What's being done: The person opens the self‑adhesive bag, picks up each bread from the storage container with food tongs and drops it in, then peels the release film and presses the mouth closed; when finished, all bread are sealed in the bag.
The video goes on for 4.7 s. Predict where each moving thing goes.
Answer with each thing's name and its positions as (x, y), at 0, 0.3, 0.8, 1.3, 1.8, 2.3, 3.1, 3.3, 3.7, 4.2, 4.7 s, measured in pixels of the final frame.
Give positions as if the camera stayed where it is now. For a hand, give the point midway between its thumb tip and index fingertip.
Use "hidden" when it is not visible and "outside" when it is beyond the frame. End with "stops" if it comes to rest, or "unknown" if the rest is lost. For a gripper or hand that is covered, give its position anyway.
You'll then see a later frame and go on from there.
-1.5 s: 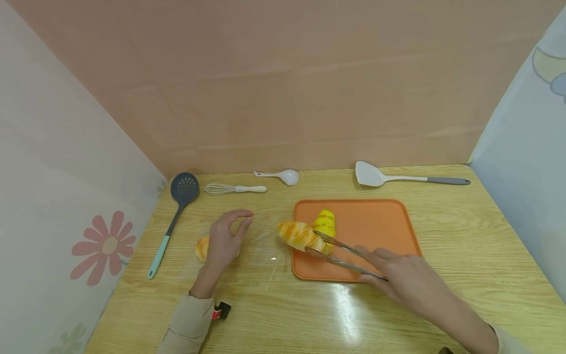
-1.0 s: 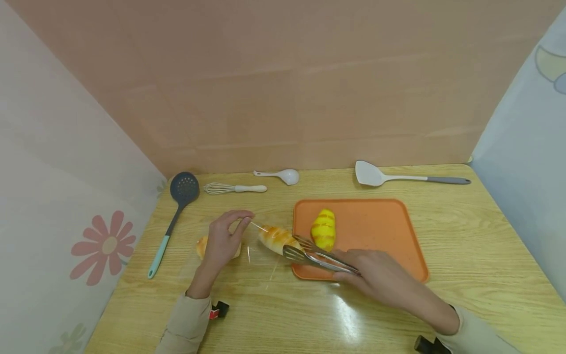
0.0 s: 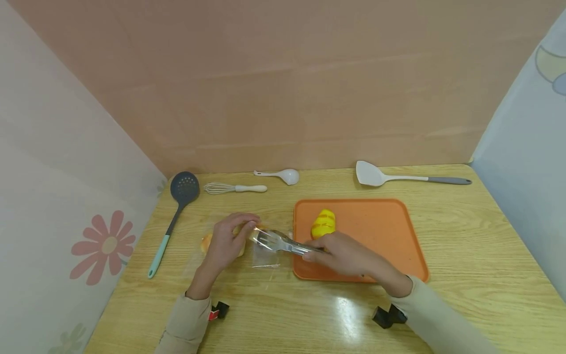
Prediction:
metal food tongs: (296, 248) (294, 247) (297, 248) (291, 252) (292, 248) (285, 245) (279, 245) (280, 246) (284, 247) (279, 246) (279, 245)
golden striped bread: (256, 235) (251, 236) (255, 235) (255, 237) (251, 237) (222, 227) (217, 230) (222, 226) (215, 232) (217, 230) hidden
left hand: (260, 225) (263, 226) (259, 224) (260, 225) (262, 226) (265, 229) (266, 230) (269, 233) (261, 224) (265, 229) (268, 230)
right hand: (305, 258) (300, 254) (301, 256) (308, 265) (303, 257) (296, 252) (291, 254) (292, 254) (298, 255) (293, 255) (291, 254)

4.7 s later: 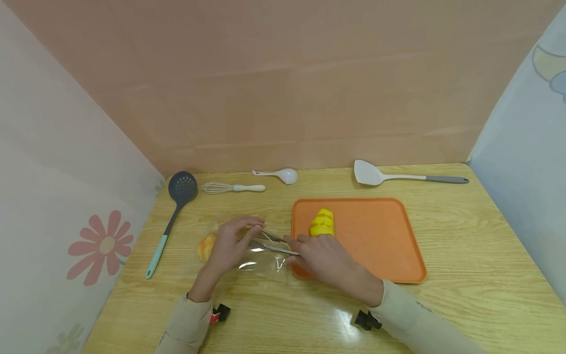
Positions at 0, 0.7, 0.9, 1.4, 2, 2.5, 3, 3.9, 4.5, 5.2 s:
metal food tongs: (278, 245) (278, 246) (279, 248) (283, 243) (297, 239) (300, 239) (310, 242) (359, 232) (390, 252) (374, 247)
left hand: (267, 229) (264, 228) (263, 227) (259, 224) (256, 217) stops
right hand: (289, 253) (290, 255) (290, 256) (292, 249) (302, 246) (308, 247) (316, 248) (366, 237) (399, 262) (380, 257)

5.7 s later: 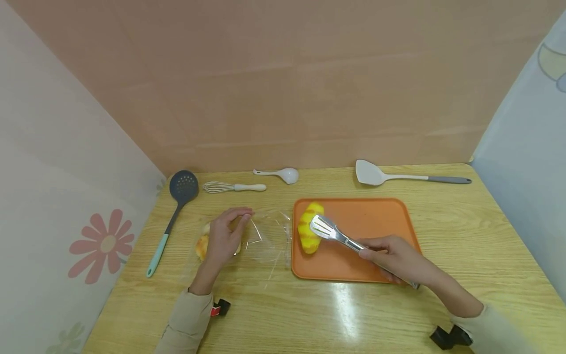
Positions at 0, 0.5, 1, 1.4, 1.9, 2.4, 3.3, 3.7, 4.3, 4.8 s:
metal food tongs: (361, 249) (336, 250) (324, 260) (316, 260) (311, 259) (302, 254) (294, 254) (299, 253) (315, 255) (343, 245)
yellow croissant: (310, 228) (295, 222) (284, 230) (276, 236) (267, 243) (258, 241) stops
right hand: (364, 250) (340, 254) (324, 264) (317, 267) (312, 264) (303, 259) (294, 259) (299, 259) (314, 260) (346, 251)

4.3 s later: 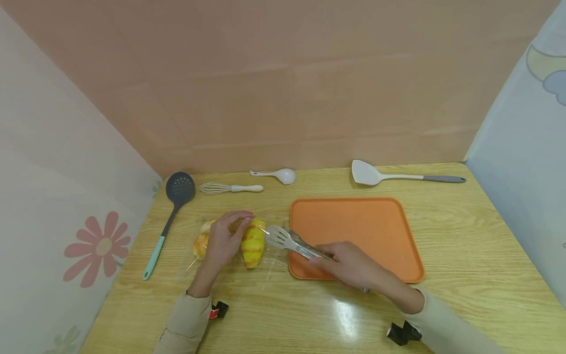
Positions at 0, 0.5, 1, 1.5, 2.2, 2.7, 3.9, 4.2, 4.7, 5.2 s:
metal food tongs: (312, 255) (340, 244) (373, 236) (414, 238) (458, 234) (467, 240) (466, 241) (471, 245) stops
golden striped bread: (209, 226) (209, 226) (209, 226) (209, 226) (209, 226) (209, 226) (204, 233) (202, 236) (200, 239) (214, 238)
yellow croissant: (253, 244) (253, 244) (253, 244) (253, 244) (253, 244) (253, 244) (248, 246) (246, 245) (249, 235) (251, 226)
orange-brown ridged bread: (203, 245) (203, 245) (203, 245) (203, 245) (203, 245) (203, 245) (202, 253) (206, 258) (217, 257) (227, 252)
left hand: (255, 220) (257, 221) (259, 223) (262, 224) (262, 227) (258, 214) (260, 226) (254, 222) (245, 211) (239, 204)
right hand: (312, 260) (343, 250) (377, 240) (418, 236) (468, 233) (477, 252) (482, 237) (482, 233) (465, 228) (419, 224)

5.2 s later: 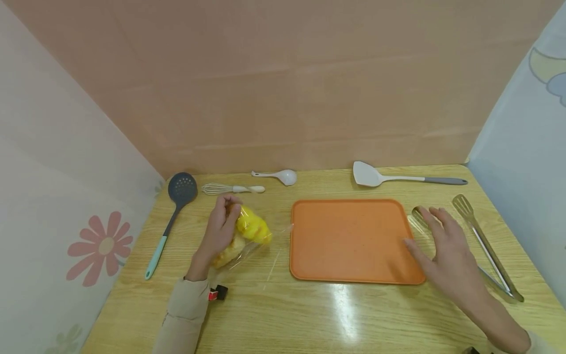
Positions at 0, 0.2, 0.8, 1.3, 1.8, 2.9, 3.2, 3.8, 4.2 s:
golden striped bread: (217, 238) (223, 237) (244, 235) (247, 236) (248, 236) (239, 232) (233, 236) (235, 246) (235, 246)
yellow croissant: (253, 226) (255, 223) (255, 215) (258, 214) (260, 214) (252, 215) (248, 219) (241, 224) (242, 226)
orange-brown ridged bread: (228, 252) (234, 250) (248, 249) (256, 249) (262, 247) (261, 244) (257, 247) (252, 251) (254, 251)
clear self-adhesive plastic bag: (243, 237) (246, 235) (252, 234) (257, 234) (260, 232) (255, 231) (252, 232) (247, 232) (247, 233)
left hand: (241, 205) (239, 202) (233, 198) (234, 199) (234, 199) (219, 202) (210, 204) (199, 205) (199, 205)
right hand: (421, 225) (398, 226) (326, 238) (291, 234) (289, 216) (285, 218) (286, 219) (287, 218) (274, 208)

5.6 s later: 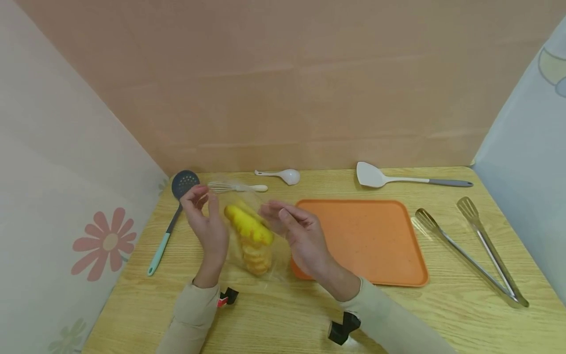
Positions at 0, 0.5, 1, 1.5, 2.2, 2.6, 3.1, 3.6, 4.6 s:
yellow croissant: (249, 224) (252, 233) (259, 233) hidden hidden (256, 233) stops
orange-brown ridged bread: (256, 258) (259, 267) (259, 271) (257, 276) (253, 275) (255, 276) (256, 272) stops
clear self-adhesive plastic bag: (250, 237) (256, 245) (260, 252) (263, 262) (263, 260) (260, 255) (252, 251) stops
thin release film strip: hidden hidden hidden hidden hidden hidden (239, 195) (249, 200) (218, 193)
left hand: (210, 192) (265, 214) (283, 212) (280, 216) (272, 218) (261, 209) (223, 192) (247, 204) (191, 184)
right hand: (277, 209) (276, 211) (275, 214) (274, 221) (269, 225) (269, 219) (277, 208) (281, 206) (285, 206)

